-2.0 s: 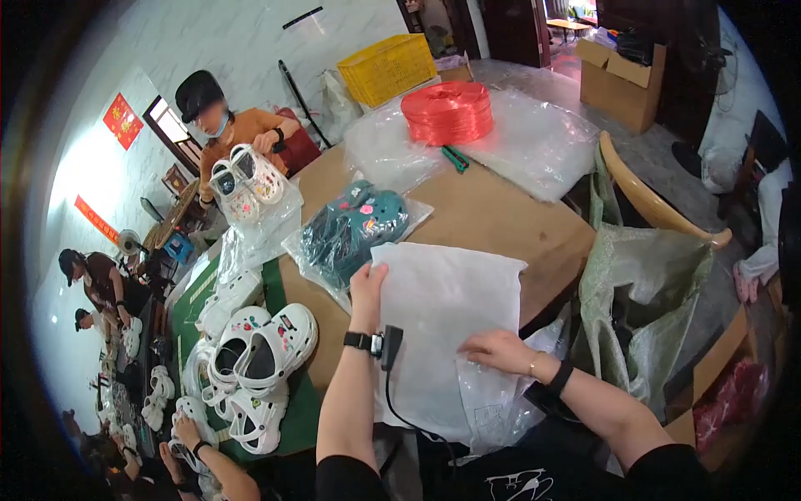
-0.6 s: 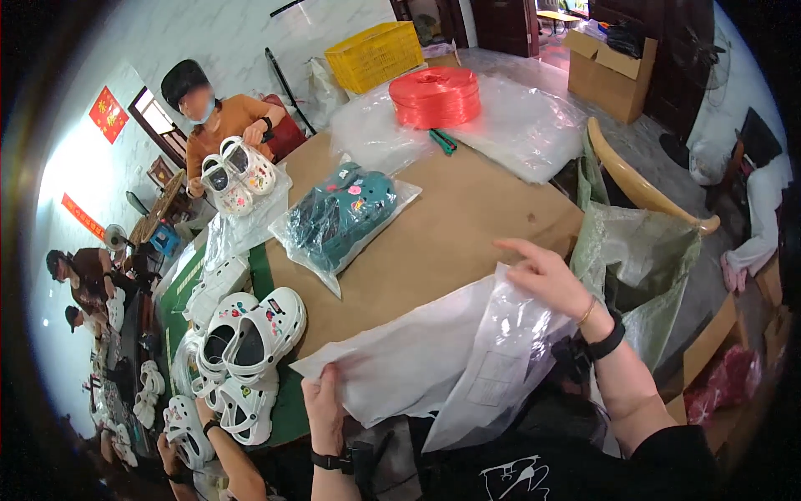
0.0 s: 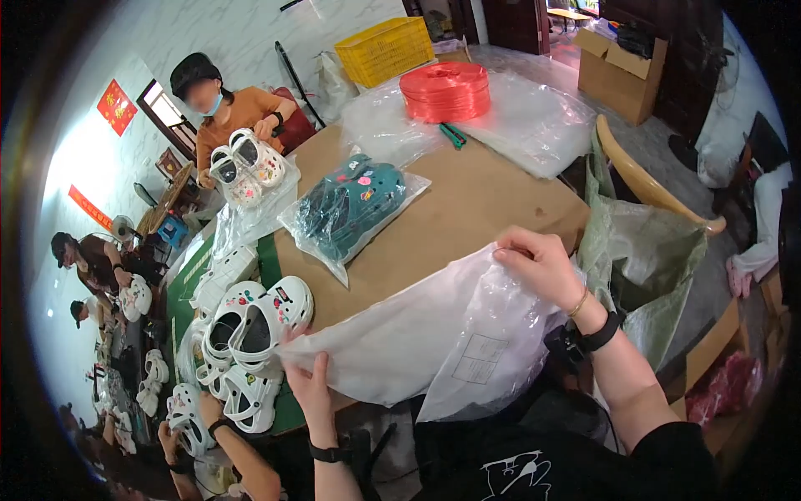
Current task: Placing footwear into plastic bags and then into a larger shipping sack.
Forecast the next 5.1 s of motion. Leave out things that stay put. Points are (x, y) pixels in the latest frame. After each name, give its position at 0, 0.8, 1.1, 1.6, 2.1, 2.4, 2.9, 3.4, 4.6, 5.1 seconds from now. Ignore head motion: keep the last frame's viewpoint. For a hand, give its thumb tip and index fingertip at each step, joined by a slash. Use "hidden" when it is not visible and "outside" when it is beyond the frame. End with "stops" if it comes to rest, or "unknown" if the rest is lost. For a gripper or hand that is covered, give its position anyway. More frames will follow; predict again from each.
white fabric bag with cut-out handle: (400, 344) (390, 305) (411, 284) (391, 242) (415, 202) stops
clear plastic zip bag: (494, 344) (493, 335) (487, 303) (460, 247) (414, 253) (372, 256) (401, 251) (379, 274) stops
white clog with black label charm: (274, 321) (274, 321) (274, 321) (274, 321) (274, 321) (274, 321) (274, 321) (274, 321) (324, 322) (321, 322)
white clog with red and teal charms: (232, 322) (232, 322) (232, 322) (232, 322) (232, 322) (232, 322) (232, 322) (232, 322) (232, 322) (254, 309)
left hand: (323, 349)/(315, 333) (302, 258)/(299, 265) (347, 247)/(345, 252) (379, 275)/(371, 243) (401, 298)/(408, 287) (322, 236)/(329, 233) (378, 287)/(373, 255) (334, 295)/(318, 269) (302, 333)/(295, 341) (254, 322)/(226, 306)
right hand: (501, 254)/(503, 252) (498, 257)/(500, 254) (504, 224)/(505, 223) (471, 182)/(465, 168) (449, 203)/(443, 179) (447, 294)/(432, 264) (449, 320)/(429, 296) (472, 311)/(459, 284) (462, 311)/(450, 284) (371, 366)/(366, 340)

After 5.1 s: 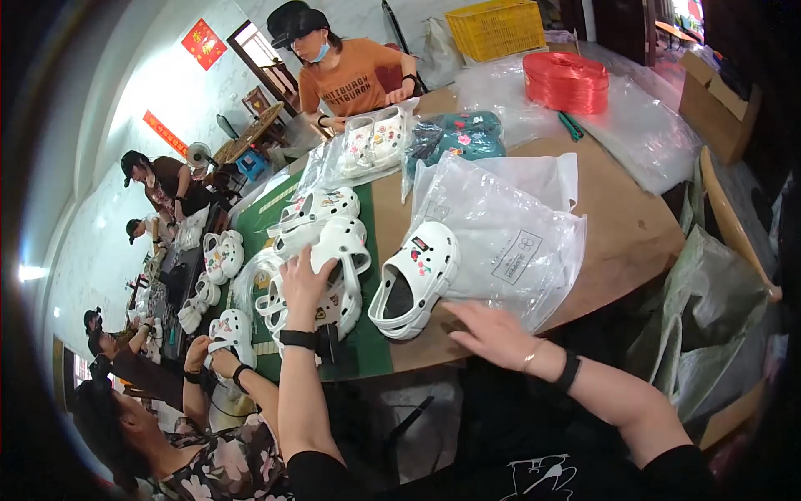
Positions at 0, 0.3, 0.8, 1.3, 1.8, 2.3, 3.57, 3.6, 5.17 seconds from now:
clear plastic zip bag: (501, 238) (501, 238) (501, 238) (501, 238) (501, 238) (501, 238) (479, 240) (483, 243) (491, 268)
white clog with black label charm: (414, 281) (408, 279) (457, 282) (550, 243) (543, 234) (604, 216) (593, 295) (588, 303) (580, 297)
white clog with red and teal charms: (338, 253) (345, 262) (397, 265) (497, 261) (487, 267) (557, 257) (575, 368) (570, 377) (546, 358)
left hand: (335, 266)/(307, 244) (326, 270)/(308, 261) (360, 321)/(366, 302) (477, 310)/(486, 297) (492, 332)/(474, 310) (496, 335)/(479, 310) (491, 325)/(494, 319) (488, 322)/(490, 317) (494, 344)/(504, 333)
right hand: (455, 336)/(455, 309) (396, 316)/(416, 311) (490, 298)/(490, 286) (585, 270)/(583, 256) (500, 275)/(525, 260) (595, 255)/(605, 243) (618, 357)/(609, 332) (612, 364)/(603, 340) (570, 356)/(578, 341)

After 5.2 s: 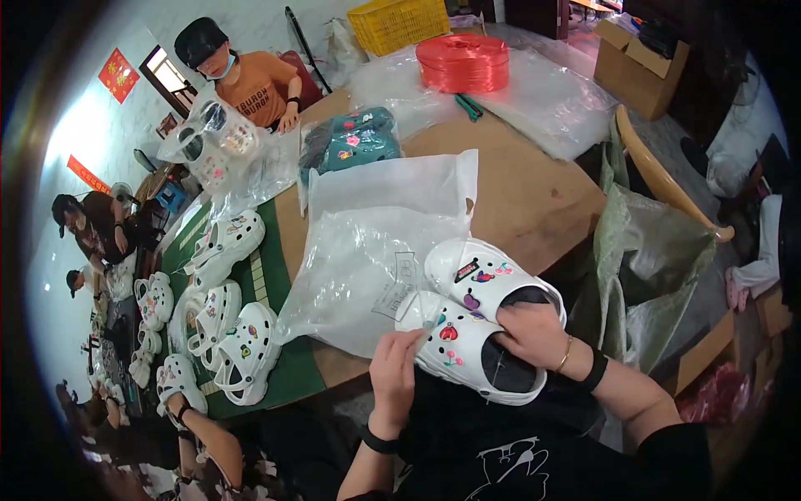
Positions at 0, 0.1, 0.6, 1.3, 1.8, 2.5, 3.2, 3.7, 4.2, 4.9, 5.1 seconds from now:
clear plastic zip bag: (363, 278) (365, 274) (374, 276) (372, 278) (458, 246) (447, 239) (534, 192) (512, 201) (436, 238) (452, 244) (467, 247)
white clog with black label charm: (491, 282) (487, 281) (477, 289) (482, 309) (462, 261) (484, 227) (497, 258) (504, 244) (511, 230) (473, 217) (476, 216)
white clog with red and teal charms: (469, 348) (464, 348) (452, 360) (442, 371) (404, 321) (448, 275) (569, 248) (550, 243) (484, 259) (432, 268) (432, 265)
left hand: (410, 344)/(418, 332) (400, 343)/(403, 325) (400, 321)/(402, 299) (437, 263)/(438, 252) (480, 308)/(489, 284) (462, 351)/(472, 343) (471, 301)/(468, 274) (480, 348)/(476, 341) (467, 324)/(456, 309) (482, 366)/(474, 354) (479, 366)/(470, 345)
right hand: (497, 341)/(502, 325) (493, 343)/(499, 326) (481, 352)/(483, 340) (464, 355)/(462, 345) (461, 332)/(459, 318) (497, 282)/(503, 279) (563, 266)/(556, 250) (582, 283)/(578, 267) (518, 268)/(514, 250) (445, 256)/(459, 218) (469, 272)/(463, 231)

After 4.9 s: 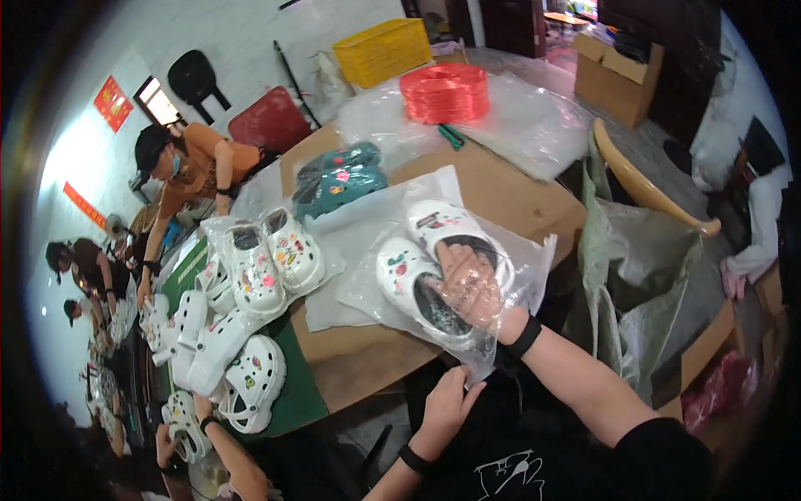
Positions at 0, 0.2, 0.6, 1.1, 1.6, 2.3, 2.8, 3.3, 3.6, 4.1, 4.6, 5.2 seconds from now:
clear plastic zip bag: (438, 269) (446, 274) (453, 278) (452, 282) (449, 283) (446, 286) (437, 291) (472, 256) (634, 242) (622, 318) (667, 364) hidden
white clog with black label charm: (459, 243) (461, 241) (459, 242) (459, 244) (462, 244) (460, 250) (451, 257) (490, 214) (682, 192) (650, 297) (685, 346) hidden
white clog with red and teal charms: (423, 294) (423, 291) (424, 294) (424, 295) (426, 295) (425, 297) (415, 310) (447, 282) (632, 261) (618, 311) (660, 348) hidden
green woven shipping sack: (636, 276) (636, 276) (636, 276) (636, 276) (636, 276) (636, 276) (636, 276) (636, 276) (640, 274) (646, 271) (652, 281) (673, 276)
left hand: (478, 383)/(469, 373) (475, 384)/(464, 364) (471, 384)/(465, 364) (456, 359)/(469, 350) (472, 355)/(480, 348) (475, 363)/(479, 348) (475, 367)/(480, 364) (471, 369)/(478, 359) (568, 334)/(552, 305) (572, 339)/(570, 330) (559, 338)/(562, 328) (569, 342)/(564, 305)
right hand: (435, 281)/(445, 245) (458, 295)/(450, 256) (470, 305)/(468, 266) (563, 294)/(558, 292) (507, 283)/(510, 263) (496, 304)/(486, 309) (470, 330)/(464, 308) (529, 299)/(501, 289) (697, 320)/(679, 302) (647, 338)/(628, 333) (671, 366)/(662, 365) (624, 327)/(612, 327)

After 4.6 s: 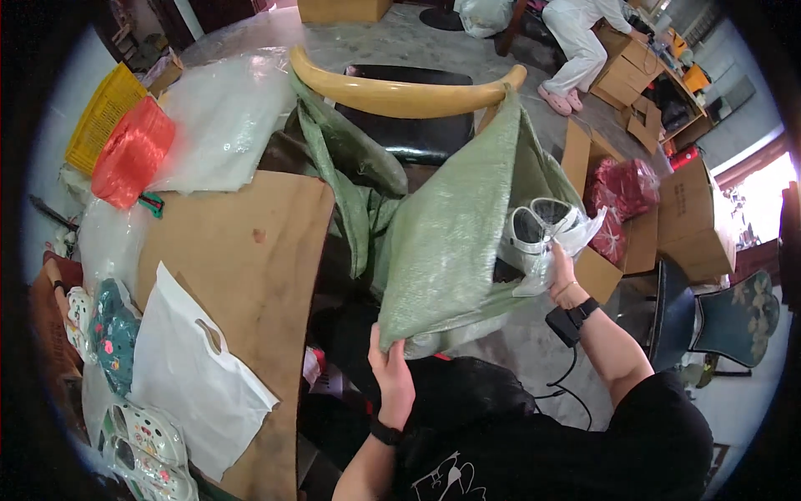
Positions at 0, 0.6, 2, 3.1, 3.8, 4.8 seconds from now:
clear plastic zip bag: (546, 238) hidden hidden (449, 223) hidden hidden
green woven shipping sack: (457, 238) (480, 227) (466, 201) (443, 195) (429, 244) (418, 251)
left hand: (394, 335)/(391, 318) (405, 343)/(369, 307) (253, 177)/(262, 163) (348, 216)/(303, 166) (385, 332)/(383, 297) (449, 333)/(439, 315)
right hand: (552, 240)/(541, 240) (469, 236)/(456, 242) (603, 162)/(594, 156) (475, 271)/(474, 267) (421, 166)/(417, 147) (432, 227)/(419, 213)

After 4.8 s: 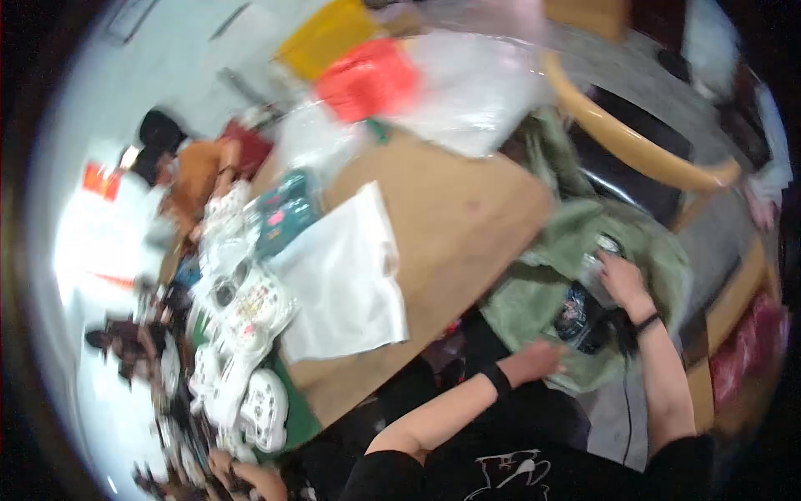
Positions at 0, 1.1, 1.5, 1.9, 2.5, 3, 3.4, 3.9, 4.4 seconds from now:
bagged pair of white clogs with colorful charms: (248, 307) (218, 335) (319, 350) (353, 339) (346, 356) (591, 293) (568, 300) (569, 320) (617, 331)
green woven shipping sack: (582, 288) (530, 339) (530, 339) (530, 339) (530, 339) (530, 339) (530, 339) (637, 311) (611, 312)
left hand: (561, 371)/(563, 352) (224, 329)/(213, 326) (335, 347)/(322, 344) (336, 363)/(325, 353) (329, 375)/(329, 357) (525, 357)/(513, 300) (536, 320)/(535, 297) (549, 318)/(548, 303) (572, 360)/(565, 358)
right hand: (602, 272)/(598, 253) (417, 327)/(398, 296) (369, 329)/(377, 277) (416, 326)/(431, 279) (432, 342)/(433, 299) (701, 299)/(683, 261) (624, 317)/(610, 306) (614, 396)/(621, 383) (626, 393)/(632, 393)

